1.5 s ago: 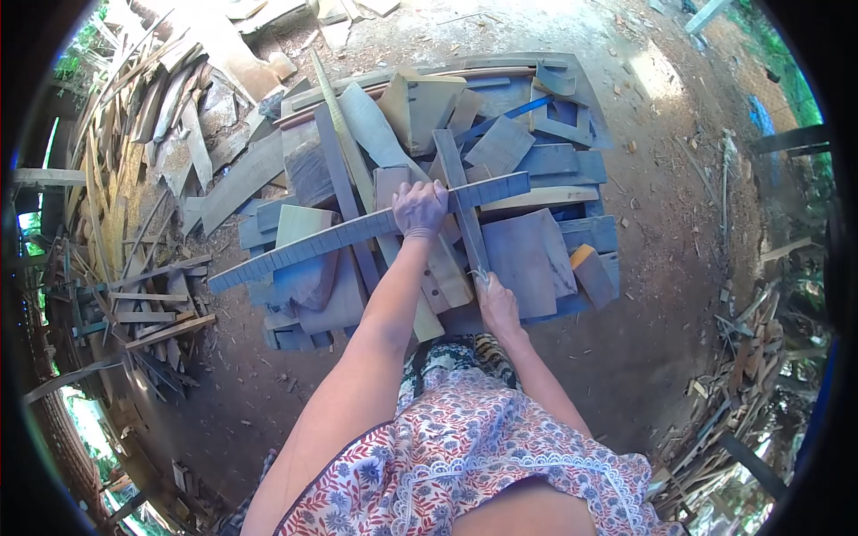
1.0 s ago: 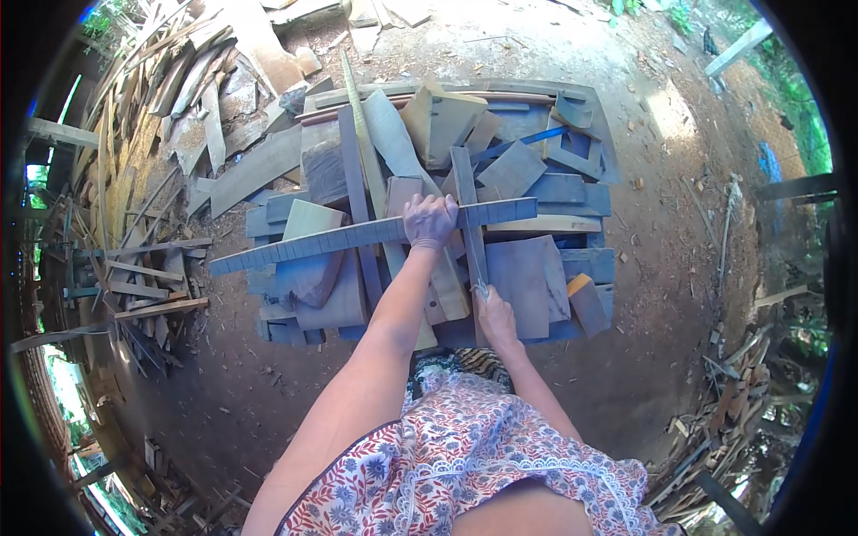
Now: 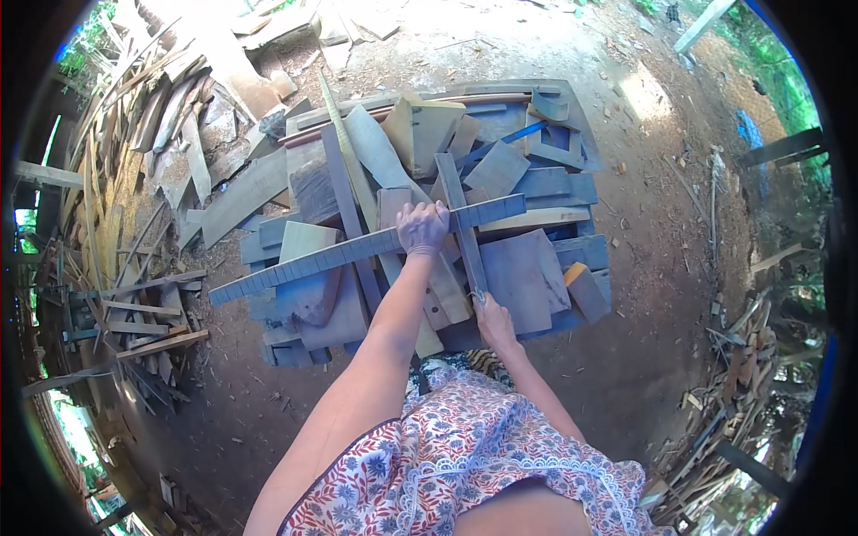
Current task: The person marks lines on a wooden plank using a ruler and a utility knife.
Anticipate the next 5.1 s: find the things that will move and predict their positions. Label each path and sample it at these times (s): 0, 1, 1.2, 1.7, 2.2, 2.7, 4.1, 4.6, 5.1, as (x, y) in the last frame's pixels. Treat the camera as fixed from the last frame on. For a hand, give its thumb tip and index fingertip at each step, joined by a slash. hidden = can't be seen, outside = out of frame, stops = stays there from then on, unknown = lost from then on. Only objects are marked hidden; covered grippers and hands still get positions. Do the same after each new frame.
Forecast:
thin-bladed knife with wrapped handle: (476, 281) (477, 266) (474, 264) (478, 287) (475, 287) (474, 264) (471, 255) (478, 280) (474, 263)
right hand: (477, 299)/(482, 302) (478, 284)/(482, 286) (475, 282)/(480, 284) (479, 301)/(482, 302) (478, 303)/(483, 303) (478, 288)/(481, 287) (475, 278)/(480, 278) (482, 296)/(487, 297) (479, 281)/(483, 282)

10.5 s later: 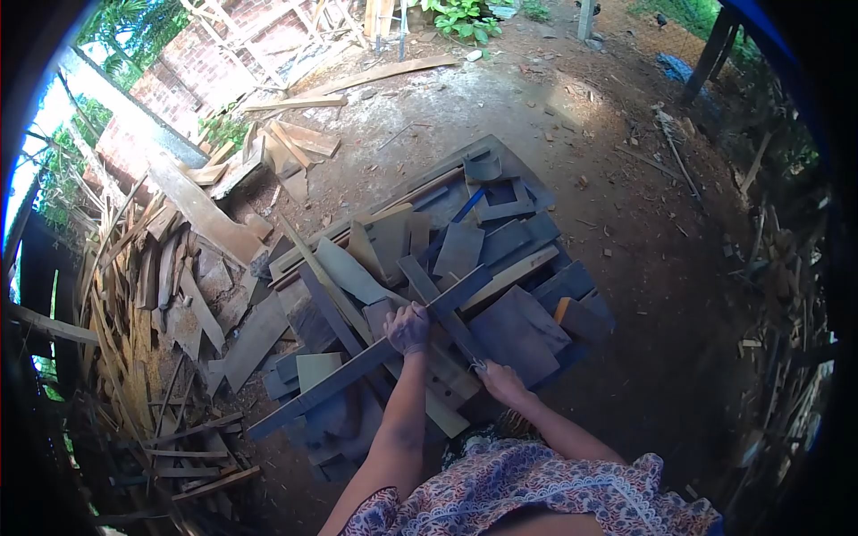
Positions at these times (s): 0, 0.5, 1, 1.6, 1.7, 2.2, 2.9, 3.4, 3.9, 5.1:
thin-bladed knife with wrapped handle: (471, 355) (466, 356) (457, 340) (457, 340) (456, 338) (467, 353) (463, 348) (457, 338) (468, 354) (471, 354)
right hand: (478, 372)/(485, 370) (473, 372)/(480, 371) (465, 358)/(473, 356) (466, 355)/(473, 355) (466, 355)/(472, 355) (473, 365)/(481, 364) (471, 361)/(479, 362) (467, 354)/(474, 352) (472, 366)/(480, 365) (479, 369)/(486, 369)

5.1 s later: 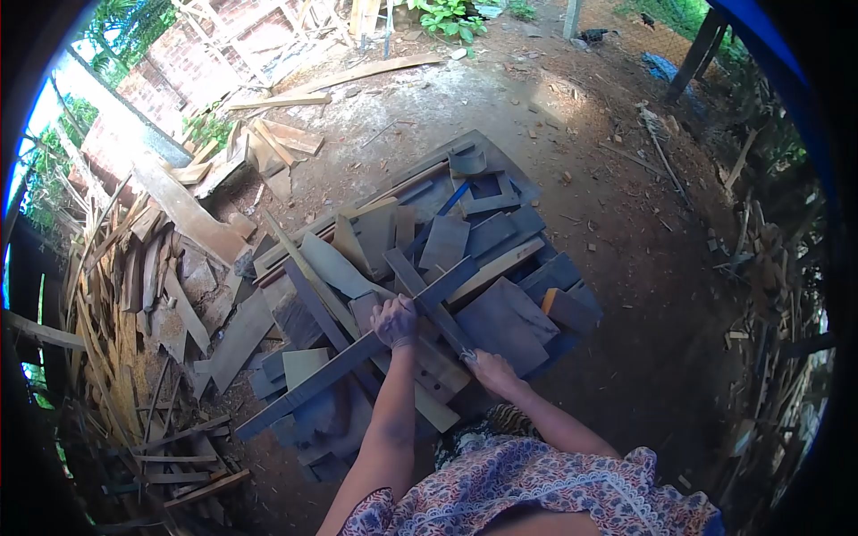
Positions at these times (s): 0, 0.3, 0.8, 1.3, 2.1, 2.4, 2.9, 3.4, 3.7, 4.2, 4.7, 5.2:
thin-bladed knife with wrapped handle: (460, 346) (447, 332) (460, 349) (457, 348) (443, 328) (451, 338) (445, 330) (441, 325) (443, 325) (442, 328) (455, 345) (450, 338)
right hand: (468, 360)/(476, 360) (456, 349)/(464, 349) (469, 362)/(476, 361) (465, 361)/(472, 359) (451, 343)/(458, 345) (458, 351)/(466, 353) (454, 343)/(461, 344) (450, 338)/(458, 340) (452, 340)/(461, 342) (452, 342)/(459, 344) (461, 356)/(468, 357) (458, 351)/(466, 351)

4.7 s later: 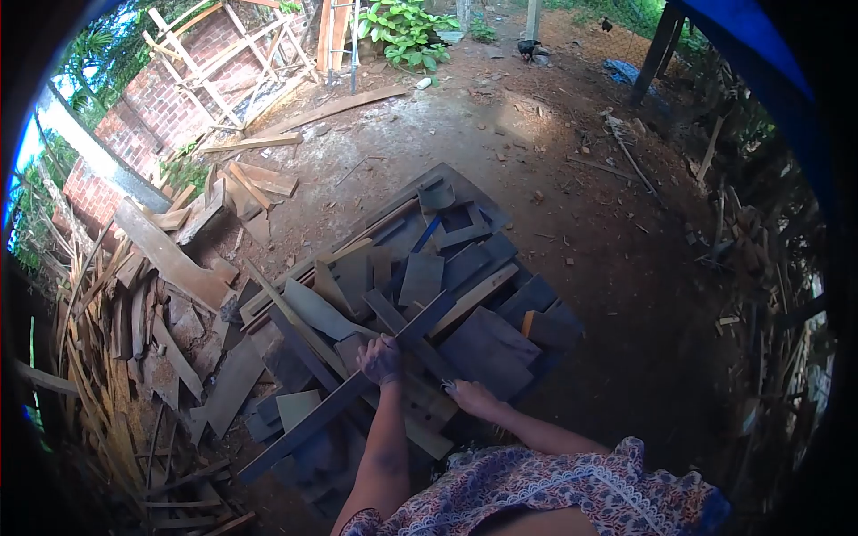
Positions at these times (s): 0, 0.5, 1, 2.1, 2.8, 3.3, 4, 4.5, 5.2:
thin-bladed knife with wrapped handle: (440, 377) (434, 370) (444, 379) (446, 385) (439, 375) (452, 389) (451, 391) stops
right hand: (446, 387)/(454, 386) (443, 382)/(452, 381) (454, 390)/(461, 390) (457, 396)/(463, 395) (449, 389)/(455, 388) (460, 399)/(466, 397) (459, 401)/(466, 401) (461, 405)/(467, 403) (462, 410)/(467, 408)

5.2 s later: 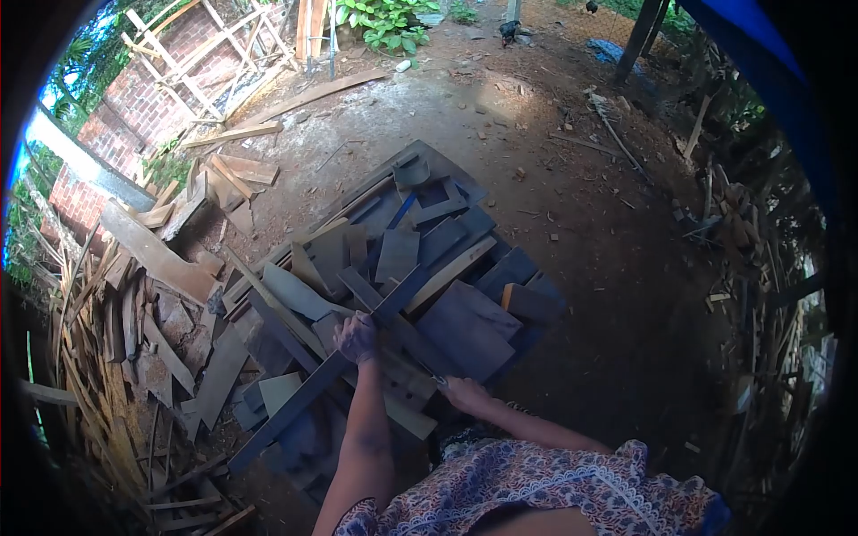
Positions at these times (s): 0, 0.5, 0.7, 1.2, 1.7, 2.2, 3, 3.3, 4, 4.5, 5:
long slotted wooden plank: (332, 366) (301, 390) (306, 390) (317, 390) (331, 378) stops
thin-bladed knife with wrapped handle: (429, 373) (435, 360) (432, 355) (442, 358) (429, 360) (405, 339) (406, 341) (407, 339) (422, 356) (417, 347) (423, 359)
left hand: (358, 314)/(358, 323) (315, 347)/(307, 341) (326, 380)/(304, 370) (342, 384)/(325, 365) (379, 322)/(373, 327) stops
right hand: (441, 386)/(448, 385) (445, 377)/(454, 376) (456, 380)/(463, 373) (467, 390)/(474, 383) (445, 384)/(454, 379) (417, 362)/(425, 358) (417, 368)/(427, 363) (420, 366)/(430, 360) (434, 382)/(442, 377) (429, 374)/(437, 369) (436, 386)/(443, 380)

